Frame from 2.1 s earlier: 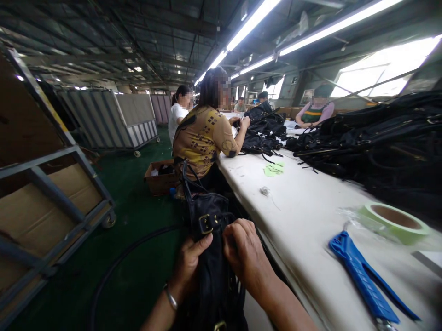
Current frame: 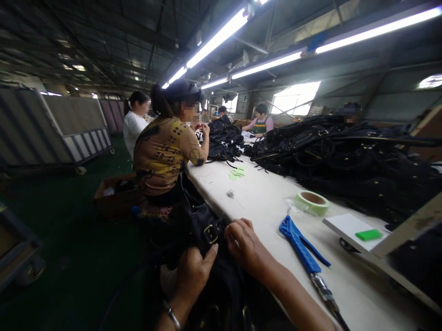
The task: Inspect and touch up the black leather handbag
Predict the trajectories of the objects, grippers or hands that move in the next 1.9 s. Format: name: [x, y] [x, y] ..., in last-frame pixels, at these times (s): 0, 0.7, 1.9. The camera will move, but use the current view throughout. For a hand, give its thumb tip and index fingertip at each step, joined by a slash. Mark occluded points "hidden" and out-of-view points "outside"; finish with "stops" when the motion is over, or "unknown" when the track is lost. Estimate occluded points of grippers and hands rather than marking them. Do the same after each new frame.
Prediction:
left hand: [216, 244]/[214, 255] [209, 246]/[207, 253] [215, 255]/[213, 251]
right hand: [231, 236]/[227, 241] [235, 236]/[235, 246] [235, 248]/[234, 252]

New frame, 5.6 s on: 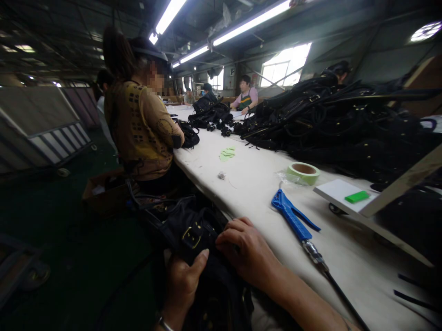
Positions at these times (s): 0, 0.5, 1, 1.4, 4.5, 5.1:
green lighter: [357, 197] [357, 197] [357, 197] [357, 197] [301, 199] [275, 218]
right hand: [221, 242]/[218, 248] [231, 236]/[230, 241] [222, 243]/[223, 249] [221, 237]/[226, 246] [303, 204]/[288, 204] [284, 234]/[268, 219]

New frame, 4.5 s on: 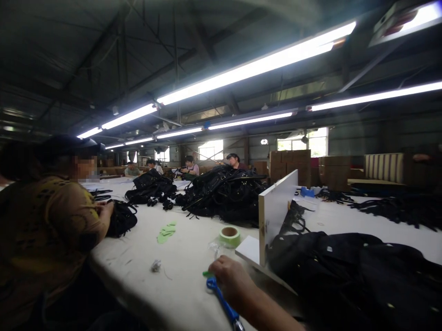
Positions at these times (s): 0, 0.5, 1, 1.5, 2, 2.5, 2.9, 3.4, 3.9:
green lighter: [208, 274] [199, 305] outside outside outside outside outside outside outside
right hand: [221, 275]/[212, 280] [218, 324]/[201, 309] outside outside outside outside outside outside outside

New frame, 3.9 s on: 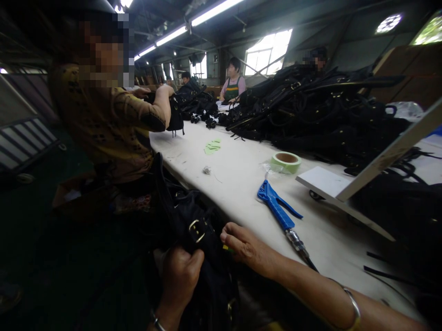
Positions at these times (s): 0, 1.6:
green lighter: [227, 246] [232, 237]
right hand: [219, 234]/[227, 243] [226, 218]/[233, 234]

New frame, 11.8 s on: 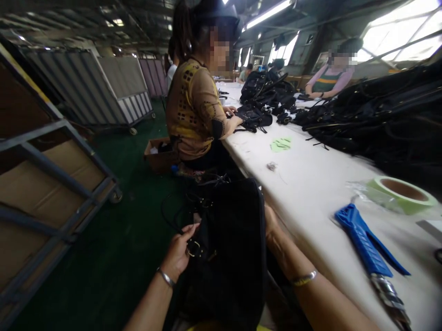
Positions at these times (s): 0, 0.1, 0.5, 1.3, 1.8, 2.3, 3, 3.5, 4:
black leather handbag: [227, 253] [227, 250] [224, 240] [224, 232] stops
small white protective film scrap: hidden hidden hidden [232, 197] [232, 197] [232, 198] [233, 198] [234, 196] [241, 196]
left hand: [196, 226]/[199, 223] [197, 227]/[198, 225] [206, 245]/[200, 239] [189, 189]/[198, 184] [191, 199]/[195, 197] [190, 196]/[197, 201] [191, 195]/[199, 200] [191, 197]/[197, 199] [191, 197]/[195, 202]
right hand: [251, 195]/[250, 205] [256, 193]/[248, 203] [242, 196]/[240, 202] [231, 199]/[234, 208] [241, 195]/[235, 197] [233, 197]/[237, 199] [234, 196]/[236, 197] [234, 192]/[239, 197] [242, 191]/[249, 197]

